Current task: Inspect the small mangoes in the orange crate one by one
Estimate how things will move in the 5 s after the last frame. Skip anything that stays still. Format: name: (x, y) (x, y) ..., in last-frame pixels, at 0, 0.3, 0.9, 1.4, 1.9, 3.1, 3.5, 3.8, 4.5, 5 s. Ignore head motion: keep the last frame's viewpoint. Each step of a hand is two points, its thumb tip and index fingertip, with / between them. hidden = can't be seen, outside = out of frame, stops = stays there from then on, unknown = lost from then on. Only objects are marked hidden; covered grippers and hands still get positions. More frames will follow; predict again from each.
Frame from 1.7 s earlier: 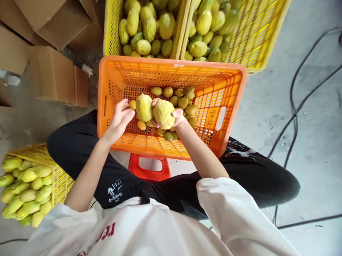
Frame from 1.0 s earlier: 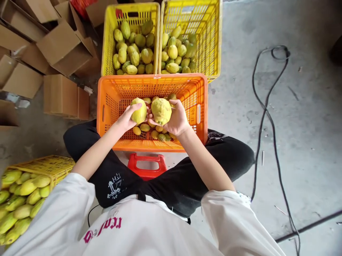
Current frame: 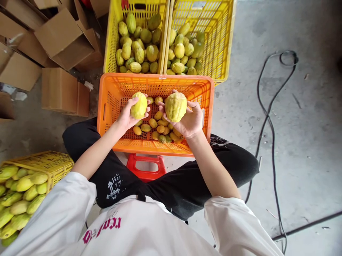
smooth yellow mango: (139, 105) (141, 104) (139, 105) (138, 102) (143, 106) (132, 133) (133, 144) (137, 144) (127, 138) (133, 139)
bumpy yellow-green mango: (176, 107) (184, 103) (179, 106) (178, 107) (175, 103) (172, 129) (159, 144) (160, 145) (150, 139) (158, 142)
left hand: (136, 89)/(145, 92) (133, 90)/(146, 91) (133, 91)/(145, 91) (136, 89)/(142, 93) (137, 94)/(147, 95) (129, 127)/(133, 122) (135, 138)/(130, 136) (133, 138)/(137, 137) (123, 136)/(127, 131) (131, 134)/(134, 131)
right hand: (186, 94)/(173, 94) (190, 92)/(177, 95) (185, 94)/(170, 96) (182, 94)/(173, 96) (183, 94)/(172, 94) (174, 121)/(170, 120) (162, 140)/(161, 134) (161, 140)/(159, 135) (155, 138)/(149, 135) (159, 138)/(156, 133)

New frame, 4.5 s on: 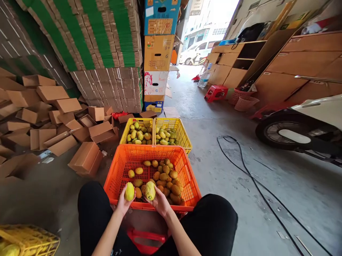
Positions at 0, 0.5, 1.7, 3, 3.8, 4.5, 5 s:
smooth yellow mango: (129, 191) (135, 193) stops
bumpy yellow-green mango: (150, 191) (157, 194) (155, 195) (158, 196) (154, 194) (157, 195) (158, 195)
left hand: (127, 188)/(131, 184) (134, 187)/(136, 186) stops

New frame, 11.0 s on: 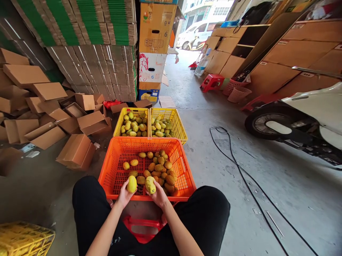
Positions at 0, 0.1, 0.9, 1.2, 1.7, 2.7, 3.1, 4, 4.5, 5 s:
left hand: (130, 181)/(132, 177) (130, 182)/(130, 178) (128, 182)/(131, 177) (132, 182)/(133, 178) (133, 181)/(131, 180) (136, 183)/(134, 179) (130, 181)/(133, 178) (136, 183)/(133, 182) (131, 182)/(134, 178) (131, 181)/(132, 178)

